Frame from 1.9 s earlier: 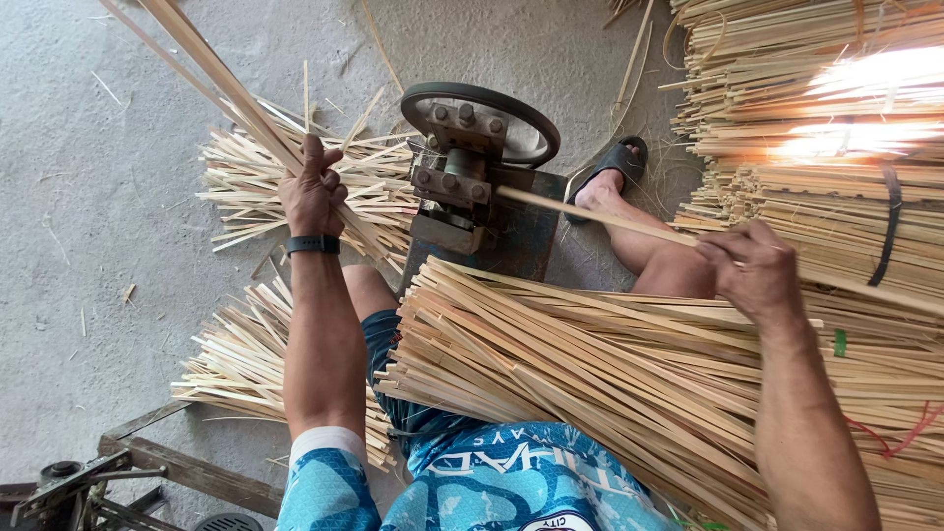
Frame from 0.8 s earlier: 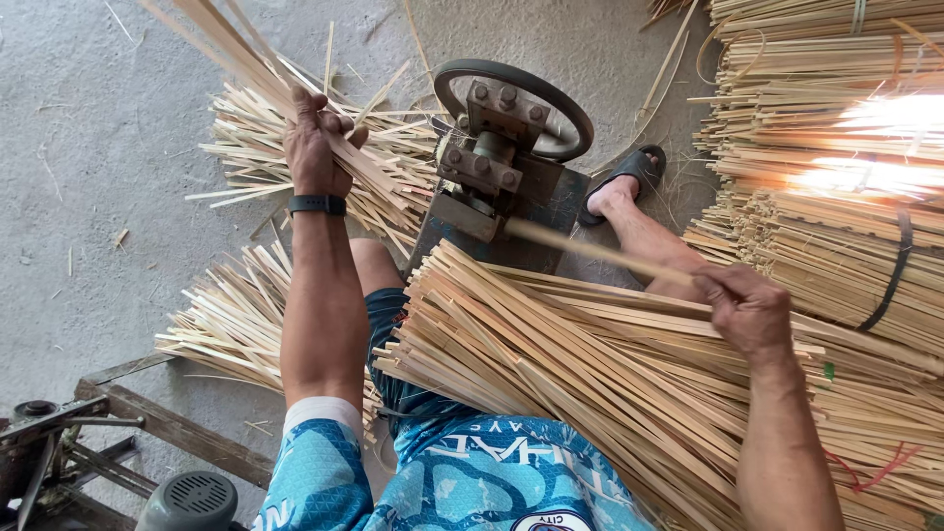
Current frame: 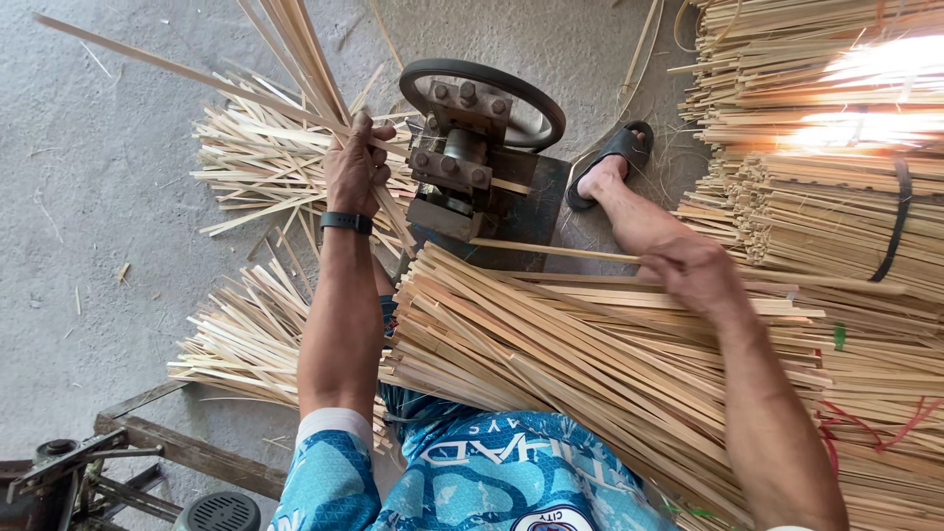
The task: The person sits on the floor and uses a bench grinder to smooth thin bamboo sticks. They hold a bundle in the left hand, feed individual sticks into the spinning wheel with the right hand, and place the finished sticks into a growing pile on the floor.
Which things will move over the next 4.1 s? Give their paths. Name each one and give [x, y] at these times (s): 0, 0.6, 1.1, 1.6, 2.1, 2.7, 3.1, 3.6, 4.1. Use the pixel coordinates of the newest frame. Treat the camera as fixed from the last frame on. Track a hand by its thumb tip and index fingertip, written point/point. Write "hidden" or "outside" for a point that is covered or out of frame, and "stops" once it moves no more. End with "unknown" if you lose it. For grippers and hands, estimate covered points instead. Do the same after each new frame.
bundle of thin bamboo sticks: [332, 111] [306, 98] [293, 90] [274, 99] [321, 96] [316, 103] [270, 91] [305, 93] [317, 97]
thin bamboo stick: [686, 265] [508, 183] [220, 79] hidden hidden hidden hidden hidden hidden
thin bamboo stick: hidden hidden [698, 277] [720, 231] [705, 231] [329, 129] [203, 89] hidden hidden
thin bamboo stick: hidden hidden [651, 239] [604, 216] [604, 216] [602, 222] [725, 240] [574, 201] [245, 85]
left hand: [361, 115]/[368, 124] [343, 112]/[351, 123] [321, 97]/[333, 108] [310, 110]/[319, 118] [360, 113]/[357, 116] [343, 113]/[347, 124] [299, 107]/[314, 116] [353, 115]/[352, 121] [339, 101]/[345, 113]
right hand: [644, 261]/[643, 258] [577, 249]/[576, 236] [665, 274]/[663, 270] [707, 238]/[709, 227] [683, 229]/[682, 219] [613, 234]/[610, 212] [664, 257]/[669, 243] [593, 234]/[599, 218] [680, 265]/[681, 258]

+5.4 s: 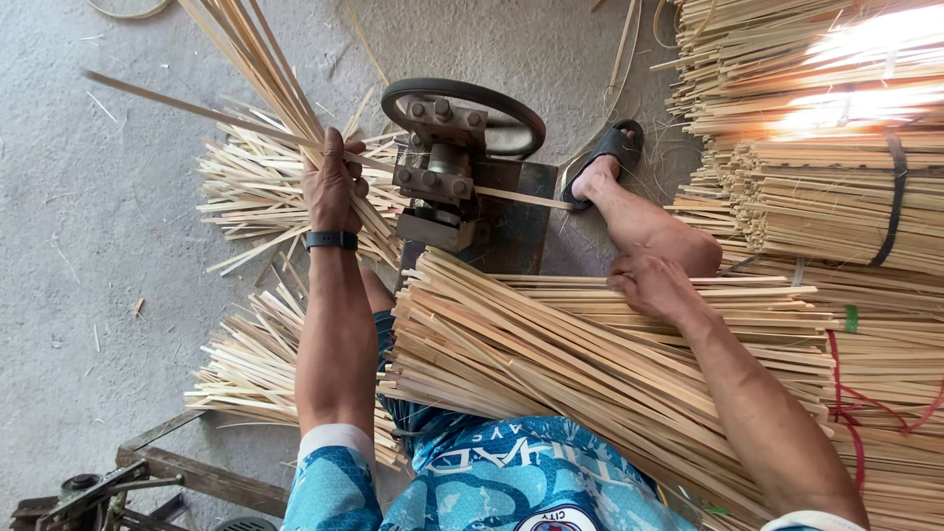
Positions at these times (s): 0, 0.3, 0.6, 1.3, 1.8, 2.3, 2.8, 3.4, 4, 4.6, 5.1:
bundle of thin bamboo sticks: [302, 125] [249, 125] [214, 142] [298, 127] [209, 145] [295, 136] [250, 136] [275, 143] [296, 136] [297, 133] [247, 131]
thin bamboo stick: [325, 148] [175, 119] hidden hidden hidden hidden hidden hidden hidden hidden hidden
thin bamboo stick: hidden [691, 261] [714, 236] [283, 135] hidden hidden hidden hidden hidden hidden hidden
thin bamboo stick: hidden hidden hidden [658, 274] [711, 237] [362, 158] [149, 107] hidden hidden hidden hidden
thin bamboo stick: hidden hidden hidden hidden hidden hidden hidden [700, 255] [696, 224] [269, 134] hidden
thin bamboo stick: hidden hidden hidden hidden hidden hidden hidden hidden [628, 225] [652, 219] [722, 219]
left hand: [331, 131]/[337, 141] [276, 130]/[288, 141] [247, 146]/[263, 161] [334, 135]/[336, 138] [251, 146]/[260, 156] [338, 140]/[330, 141] [286, 135]/[293, 142] [314, 147]/[309, 144] [355, 150]/[335, 146] [336, 137]/[331, 135] [293, 133]/[305, 150]
right hand: [614, 280]/[610, 270] [680, 266]/[679, 258] [744, 245]/[749, 243] [623, 273]/[624, 270] [712, 228]/[723, 236] [570, 302]/[570, 298] [611, 298]/[612, 295] [690, 256]/[688, 255] [644, 225]/[652, 228] [623, 223]/[621, 218] [664, 211]/[665, 206]

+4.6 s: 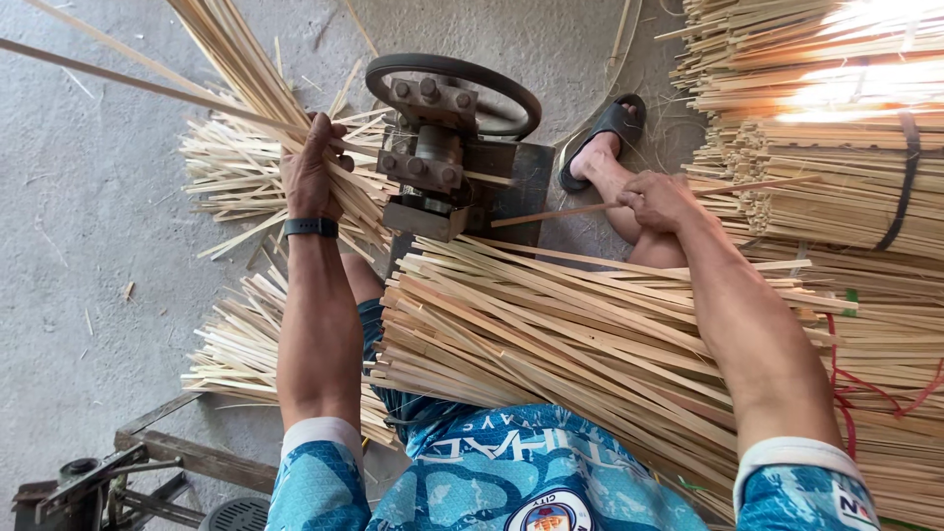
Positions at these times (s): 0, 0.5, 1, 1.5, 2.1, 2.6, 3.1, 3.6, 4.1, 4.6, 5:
bundle of thin bamboo sticks: [280, 115] [227, 114] [269, 119] [271, 114] [248, 122] [261, 117] [199, 152] [272, 134] [266, 127] [277, 124] [198, 137]
thin bamboo stick: [649, 201] [720, 200] [540, 186] [241, 105] hidden hidden hidden hidden hidden hidden hidden
thin bamboo stick: hidden hidden hidden [655, 243] [550, 184] [207, 103] hidden hidden hidden hidden hidden
thin bamboo stick: hidden hidden hidden hidden hidden [680, 278] [709, 228] [696, 211] [561, 190] [241, 118] hidden
thin bamboo stick: hidden hidden hidden hidden hidden hidden hidden hidden hidden [632, 274] [712, 234]
left hand: [321, 119]/[316, 117] [275, 115]/[289, 134] [327, 132]/[311, 130] [309, 113]/[306, 114] [301, 129]/[297, 131] [295, 117]/[300, 120] [241, 137]/[233, 136] [330, 143]/[311, 134] [326, 140]/[313, 132] [323, 127]/[320, 123] [244, 131]/[260, 145]
right hand: [620, 205]/[617, 200] [660, 192]/[661, 188] [567, 200]/[564, 194] [633, 252]/[635, 239] [572, 223]/[576, 201] [630, 279]/[626, 266] [694, 238]/[691, 233] [658, 213]/[656, 205] [599, 217]/[598, 204] [620, 276]/[618, 267] [715, 236]/[717, 235]

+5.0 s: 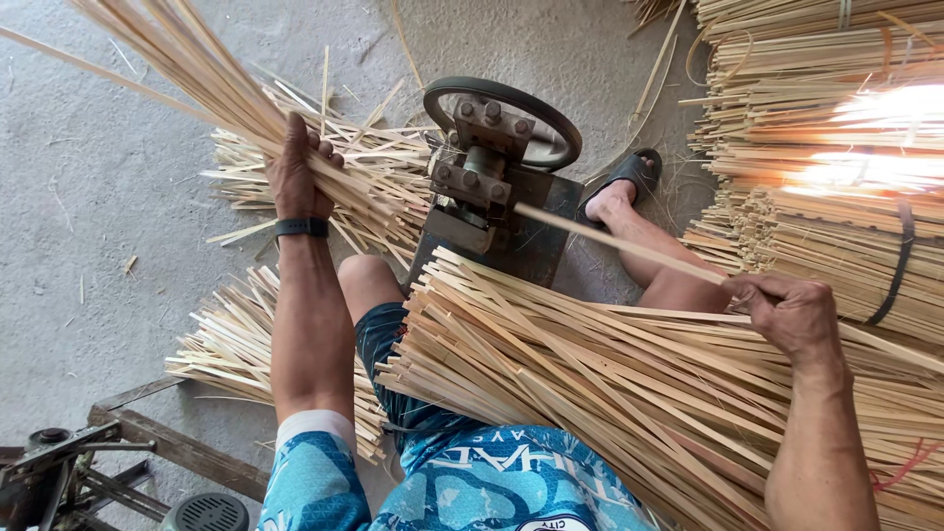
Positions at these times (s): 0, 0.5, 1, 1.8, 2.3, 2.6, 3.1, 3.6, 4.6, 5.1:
bundle of thin bamboo sticks: [251, 115] [329, 115] [270, 110] [311, 114] [268, 119] [321, 113] [279, 105] [305, 114] [298, 118] [318, 112]
thin bamboo stick: [723, 280] [459, 173] hidden hidden hidden hidden hidden hidden hidden hidden
thin bamboo stick: hidden hidden [715, 284] [271, 90] hidden hidden hidden hidden hidden hidden
thin bamboo stick: hidden hidden hidden [658, 312] [709, 272] [593, 226] [239, 82] hidden hidden hidden
thin bamboo stick: hidden hidden hidden hidden hidden hidden [707, 289] [603, 225] hidden hidden
thin bamboo stick: hidden hidden hidden hidden hidden hidden hidden hidden [679, 255] [311, 109]
left hand: [295, 116]/[305, 131] [381, 129]/[379, 130] [313, 112]/[323, 121] [360, 123]/[365, 125] [320, 125]/[312, 123] [368, 132]/[359, 125] [319, 114]/[328, 123] [361, 131]/[348, 129] [354, 136]/[343, 132] [369, 129]/[372, 127]
right hand: [726, 283]/[727, 283] [603, 302]/[603, 292] [703, 282]/[704, 279] [629, 309]/[630, 304] [682, 265]/[688, 262] [604, 269]/[613, 259] [692, 287]/[694, 285] [599, 259]/[598, 248] [616, 234]/[618, 233] [616, 297]/[619, 293]

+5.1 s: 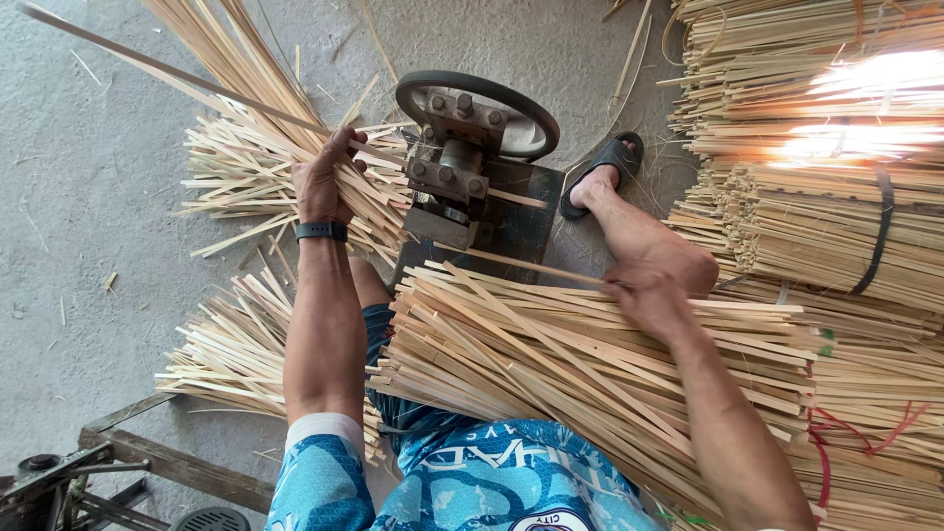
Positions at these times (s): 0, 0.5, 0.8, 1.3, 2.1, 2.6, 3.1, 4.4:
bundle of thin bamboo sticks: [288, 118] [243, 129] [277, 123] [238, 115] [282, 119] [204, 122] [293, 121] hidden
thin bamboo stick: [627, 286] [677, 254] [466, 183] hidden hidden hidden hidden hidden
thin bamboo stick: hidden hidden hidden [697, 288] [290, 120] hidden hidden hidden
thin bamboo stick: hidden hidden hidden hidden [622, 295] [694, 252] [331, 140] hidden
left hand: [341, 133]/[344, 130] [295, 130]/[297, 133] [335, 139]/[323, 133] [292, 119]/[297, 123] [335, 130]/[323, 119] [258, 121]/[253, 121] [331, 121]/[304, 109] [276, 306]/[219, 318]
right hand: [602, 287]/[604, 282] [632, 245]/[634, 239] [574, 278]/[577, 267] [674, 282]/[673, 280] [596, 294]/[598, 290] [647, 241]/[652, 239] [588, 297]/[591, 292] [611, 290]/[615, 280]

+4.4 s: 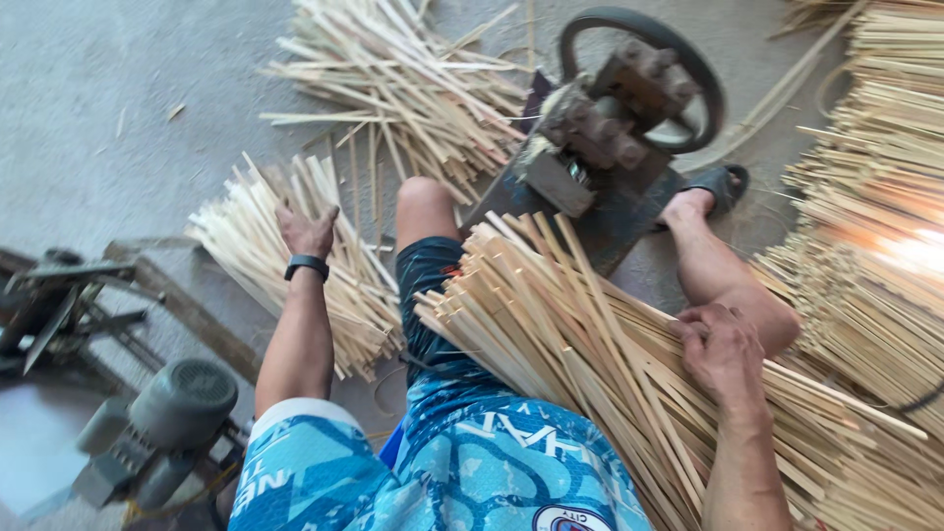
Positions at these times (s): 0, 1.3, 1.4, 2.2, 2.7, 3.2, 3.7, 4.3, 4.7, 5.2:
small bundle of thin bamboo sticks: hidden [455, 38] [457, 34] [460, 63] [474, 46] [450, 31] [433, 30] [430, 33] [458, 60] [467, 37]
thin bamboo stick: hidden hidden [691, 350] [778, 286] [555, 130] hidden hidden hidden hidden hidden
thin bamboo stick: hidden hidden hidden hidden hidden hidden [694, 342] [792, 336] [707, 260] [431, 9]
left hand: [336, 208]/[279, 197] [494, 57]/[503, 53] [482, 45]/[493, 43] [491, 61]/[488, 73] [497, 54]/[501, 73] [456, 22]/[476, 41] [436, 24]/[459, 39] [440, 31]/[448, 41] [500, 67]/[475, 65] [483, 38]/[487, 59]
right hand: [679, 322]/[686, 315] [641, 356]/[639, 343] [666, 351]/[659, 341] [714, 261]/[724, 250] [655, 304]/[660, 295] [652, 331]/[653, 325] [662, 335]/[667, 327] [790, 337]/[785, 343] [703, 267]/[708, 259] [691, 302]/[694, 297]

